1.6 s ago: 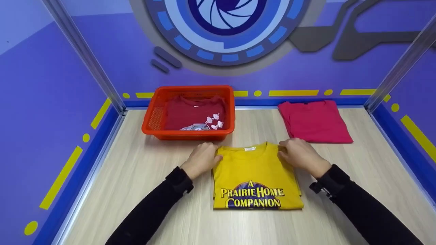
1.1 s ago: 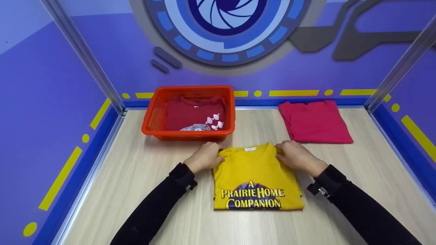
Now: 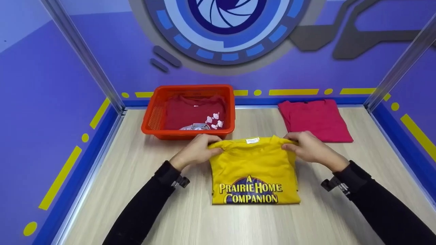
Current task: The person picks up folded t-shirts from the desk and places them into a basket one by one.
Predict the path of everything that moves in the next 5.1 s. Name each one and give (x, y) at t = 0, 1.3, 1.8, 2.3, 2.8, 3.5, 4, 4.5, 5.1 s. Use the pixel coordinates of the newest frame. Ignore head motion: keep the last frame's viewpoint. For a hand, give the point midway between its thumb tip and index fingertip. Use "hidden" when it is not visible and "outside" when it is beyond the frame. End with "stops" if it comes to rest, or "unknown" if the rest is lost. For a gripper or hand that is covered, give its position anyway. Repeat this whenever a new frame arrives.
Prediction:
yellow printed t-shirt: (254, 171) (214, 132) (190, 124) (187, 115) (187, 115) (190, 116) (192, 113) stops
left hand: (226, 151) (183, 118) (159, 102) (160, 91) (166, 93) (169, 99) (170, 98) (169, 99) (169, 95)
right hand: (284, 148) (252, 120) (228, 106) (222, 95) (223, 99) (221, 103) (222, 104) (223, 101) (221, 98)

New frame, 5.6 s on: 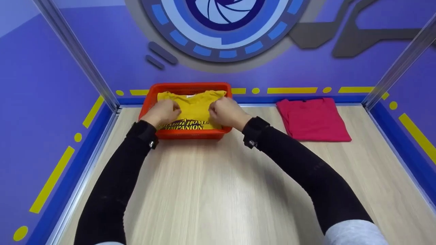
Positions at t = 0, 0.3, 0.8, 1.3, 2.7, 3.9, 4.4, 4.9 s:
pink-red t-shirt: (313, 120) (313, 120) (313, 120) (313, 120) (258, 123) (256, 154) (254, 169) (256, 170)
left hand: (183, 113) (176, 126) (192, 125) (228, 159) (253, 128) (247, 162) (244, 177) (230, 155)
right hand: (215, 115) (214, 134) (219, 130) (280, 127) (263, 134) (268, 162) (267, 173) (276, 147)

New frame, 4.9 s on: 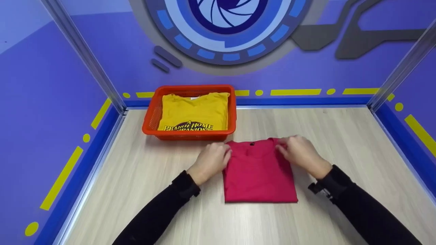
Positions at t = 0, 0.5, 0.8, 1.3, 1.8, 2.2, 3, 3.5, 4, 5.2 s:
pink-red t-shirt: (259, 171) (259, 171) (259, 171) (259, 172) (260, 172) (260, 163) (253, 133) (251, 133) (231, 135) (185, 113)
left hand: (233, 156) (233, 151) (234, 153) (235, 151) (239, 151) (239, 141) (227, 122) (222, 121) (201, 119) (161, 90)
right hand: (279, 149) (277, 146) (276, 146) (277, 147) (279, 145) (287, 138) (289, 118) (287, 120) (267, 120) (214, 92)

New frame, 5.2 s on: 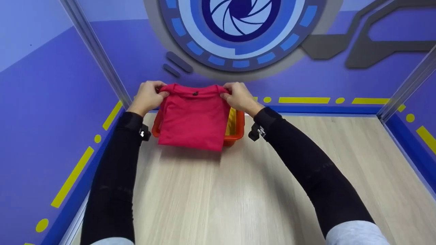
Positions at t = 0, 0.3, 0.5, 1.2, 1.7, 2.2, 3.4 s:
pink-red t-shirt: (194, 117) (194, 119) (194, 118) (200, 114) stops
left hand: (172, 94) (174, 98) (174, 99) (179, 98) (187, 108) (193, 116) (204, 136)
right hand: (223, 97) (222, 98) (221, 99) (224, 98) (228, 105) (226, 121) (222, 141)

